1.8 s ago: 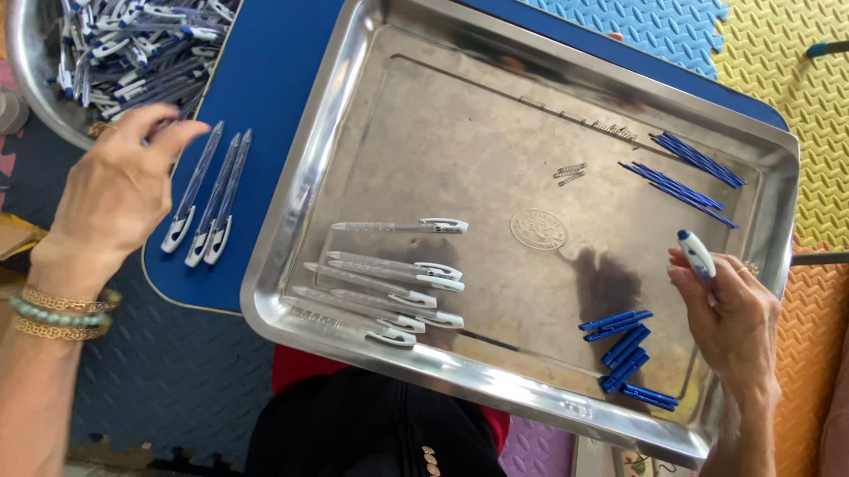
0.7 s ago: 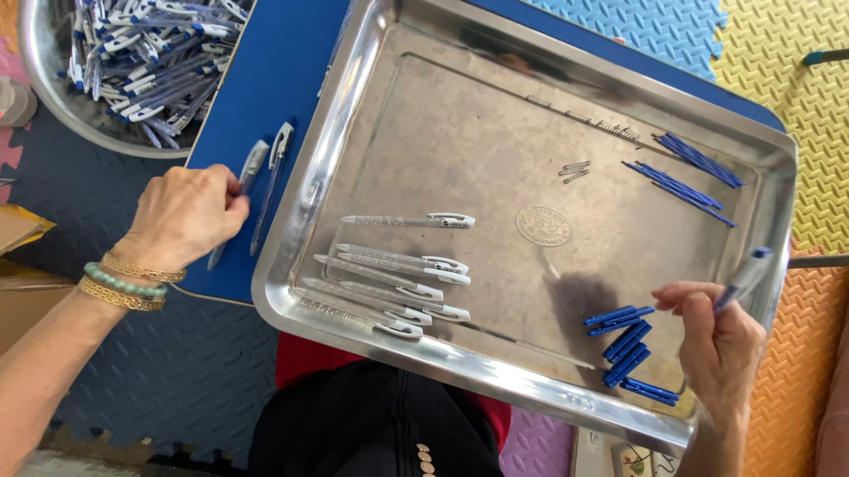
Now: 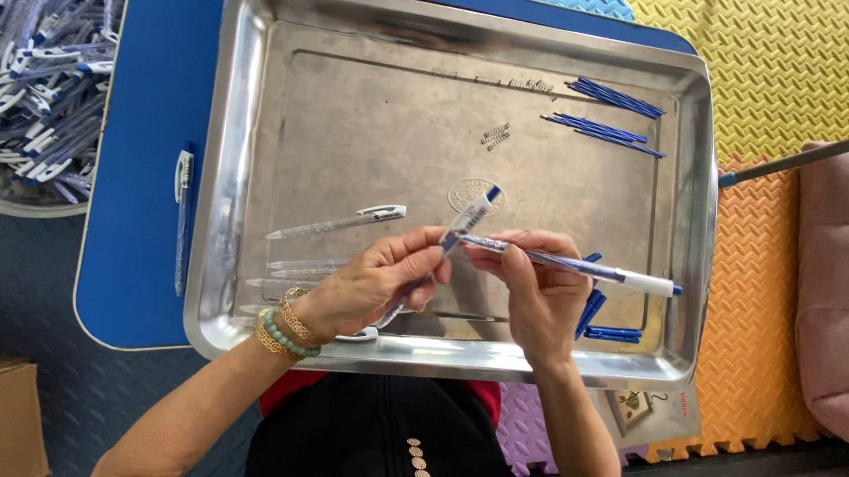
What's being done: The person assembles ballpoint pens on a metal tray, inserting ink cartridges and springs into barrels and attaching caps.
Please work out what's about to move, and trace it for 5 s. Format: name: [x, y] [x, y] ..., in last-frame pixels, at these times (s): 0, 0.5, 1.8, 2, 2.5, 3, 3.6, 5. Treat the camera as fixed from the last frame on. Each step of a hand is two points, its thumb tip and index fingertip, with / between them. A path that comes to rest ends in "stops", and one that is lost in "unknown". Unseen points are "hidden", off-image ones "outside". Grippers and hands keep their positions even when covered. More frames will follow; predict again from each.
blue and white click pen: [570, 264] [578, 281] [514, 357] [562, 321] [598, 202] [694, 195] [700, 186] [697, 147]
clear pen with white clip: [438, 256] [449, 263] [461, 257] [456, 260] [441, 281] [387, 205] [491, 210] [371, 243]
thin blue ink refill: hidden hidden hidden hidden hidden [549, 233] [569, 213] [617, 143]
blue plastic plunger: hidden hidden hidden hidden [527, 230] [624, 216] [624, 204] [596, 269]
left hand: [437, 251]/[464, 234] [454, 262]/[475, 237] [465, 264]/[470, 230] [459, 266]/[471, 239] [453, 285]/[474, 257] [417, 205]/[413, 202] [498, 213]/[495, 223] [381, 248]/[390, 248]
right hand: [507, 249]/[516, 240] [499, 254]/[515, 250] [485, 279]/[487, 290] [497, 275]/[494, 288] [549, 203]/[533, 230] [664, 189]/[651, 222] [666, 183]/[650, 209] [671, 141]/[668, 126]

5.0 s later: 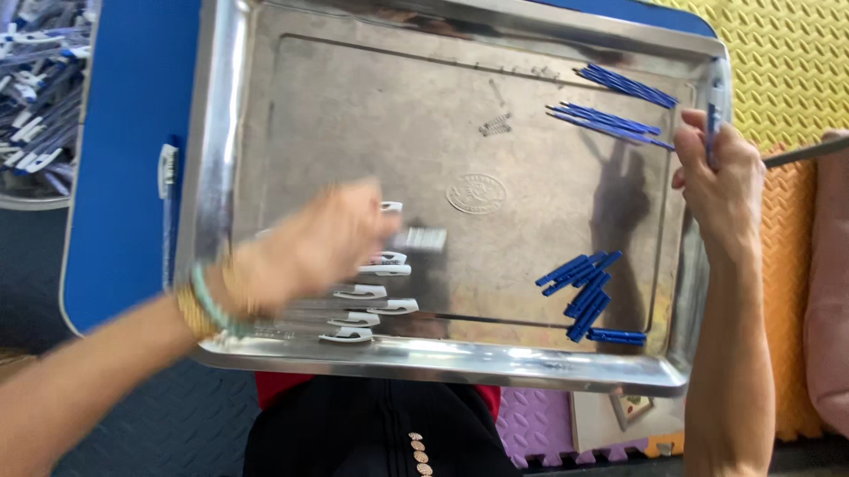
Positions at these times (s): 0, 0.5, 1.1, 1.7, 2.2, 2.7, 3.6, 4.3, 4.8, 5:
blue and white click pen: [712, 139] [699, 165] [571, 154] [574, 153] [585, 246] [576, 257] [582, 177] [706, 125] [608, 223] [586, 226]
clear pen with white clip: [365, 238] [355, 311] stops
clear pen with white clip: hidden hidden [205, 2] [373, 194] [432, 236] [435, 239] [443, 248] [356, 208] [386, 240] [362, 289]
thin blue ink refill: hidden hidden hidden hidden hidden hidden hidden [495, 179] [501, 195] [501, 195]
blue plastic plunger: hidden hidden hidden hidden hidden hidden [510, 181] [622, 138] [585, 262] hidden
right hand: [684, 132]/[681, 116] [664, 177]/[654, 167] [525, 168]/[509, 183] [598, 140]/[520, 159] [483, 222]/[510, 217] [474, 228]/[495, 223] [535, 179]/[505, 178] [673, 109]/[654, 130] [590, 245]/[600, 265] [571, 238]/[580, 226]

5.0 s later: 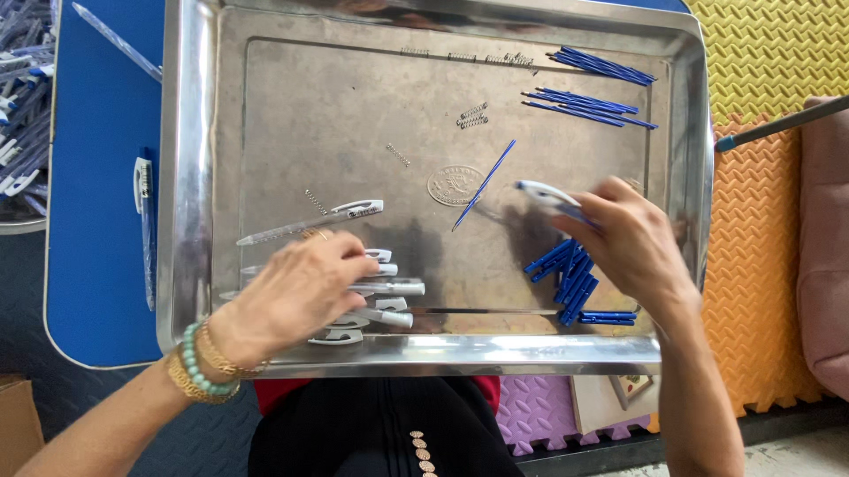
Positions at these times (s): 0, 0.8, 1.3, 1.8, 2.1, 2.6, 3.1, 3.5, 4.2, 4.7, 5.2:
blue and white click pen: [570, 209] [503, 128] [572, 59] [618, 160] [556, 218] [539, 219] [538, 230] [542, 233] [525, 157] [683, 107] [550, 162]
clear pen with white clip: [146, 229] [146, 229] [146, 229] [69, 192] [287, 202] [393, 233] [400, 240] [405, 239] [404, 243] [373, 206] [397, 187]
thin blue ink refill: [484, 184] [583, 143] [572, 148] stops
thin blue ink refill: hidden hidden hidden hidden hidden hidden hidden hidden hidden [470, 161] [509, 164]
blue plastic plunger: hidden hidden hidden hidden hidden hidden hidden hidden [465, 179] [603, 130] [601, 151]
left hand: [360, 306]/[375, 268] [339, 189]/[341, 184] [182, 146]/[152, 93] [87, 193]/[76, 171] [287, 217]/[325, 192] [385, 218]/[415, 199] [395, 222]/[423, 195] [400, 222]/[425, 194] [421, 223]/[448, 196] [409, 198]/[419, 205] [436, 190]/[456, 183]
right hand: [556, 222]/[565, 209] [484, 159]/[481, 152] [536, 78]/[520, 94] [621, 151]/[568, 183] [469, 231]/[488, 216] [445, 218]/[468, 209] [436, 217]/[460, 210] [438, 214]/[463, 214] [475, 176]/[459, 171] [648, 99]/[636, 128] [526, 184]/[535, 141]

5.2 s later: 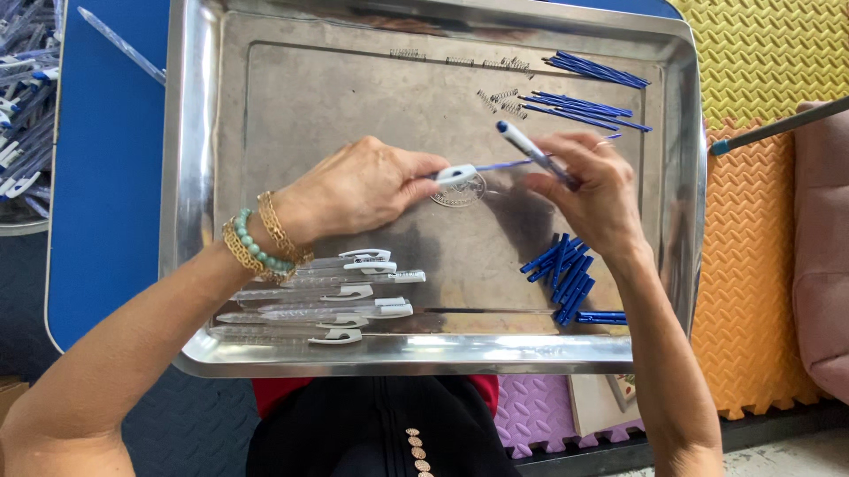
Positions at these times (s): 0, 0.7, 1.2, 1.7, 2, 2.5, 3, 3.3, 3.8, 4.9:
blue and white click pen: [547, 162] [632, 139] [676, 104] [594, 172] [591, 242] [626, 235] [679, 222] [627, 236] [580, 237] [542, 308]
clear pen with white clip: [398, 186] [385, 83] [357, 32] [340, 219] [335, 238] [328, 236] stops
clear pen with white clip: [131, 53] [131, 53] [131, 53] [131, 53] [131, 53] [139, 65] [11, 125] [379, 169] [425, 230] [448, 223]
thin blue ink refill: [507, 164] [559, 140] [599, 119] [601, 117] hidden hidden hidden hidden hidden hidden
blue plastic plunger: [596, 151] [594, 176] [594, 176] [579, 189] [535, 261] hidden hidden hidden hidden hidden
left hand: [436, 188]/[456, 181] [414, 99]/[402, 114] [393, 81]/[376, 82] [363, 230]/[359, 215] [347, 271]/[360, 242] [159, 100]/[160, 61] outside [362, 169]/[392, 145] [426, 204]/[458, 189] [448, 216]/[466, 186]
right hand: [524, 183]/[532, 141] [611, 152]/[625, 155] [652, 117]/[658, 119] [587, 185]/[589, 169] [581, 254]/[586, 246] [600, 244]/[608, 234] [678, 208]/[607, 232] [592, 202]/[560, 223] [490, 218]/[513, 216] [473, 244]/[491, 251]

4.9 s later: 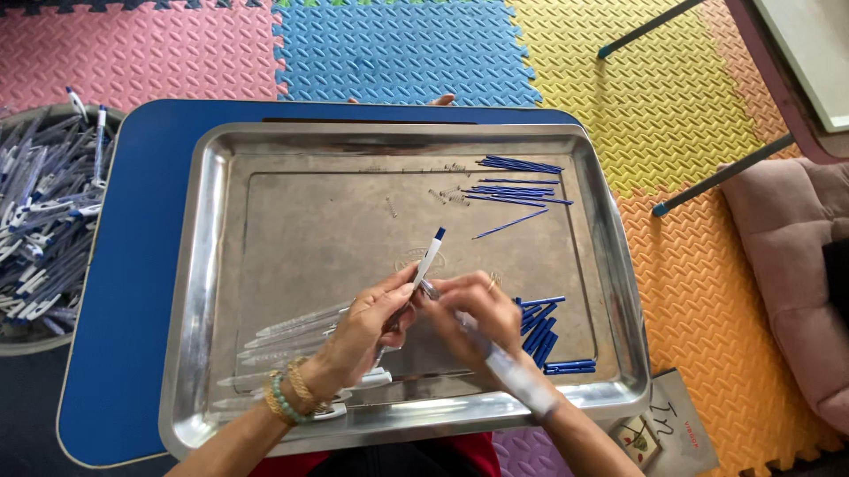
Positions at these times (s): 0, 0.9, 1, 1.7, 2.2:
blue and white click pen: [488, 348] [576, 215] [587, 217] [496, 218] [548, 203]
clear pen with white clip: [411, 291] [377, 281] [370, 271] [384, 239] [361, 159]
thin blue ink refill: hidden [443, 243] [438, 238] [455, 231] [498, 207]
blue plastic plunger: hidden [518, 224] [529, 226] [520, 286] [520, 286]
left hand: [410, 285]/[424, 261] [392, 277]/[409, 266] [392, 271]/[402, 253] [412, 241]/[421, 230] [381, 195]/[383, 199]
right hand: [427, 302]/[441, 306] [544, 200]/[531, 232] [557, 206]/[544, 245] [469, 227]/[461, 239] [544, 206]/[541, 197]

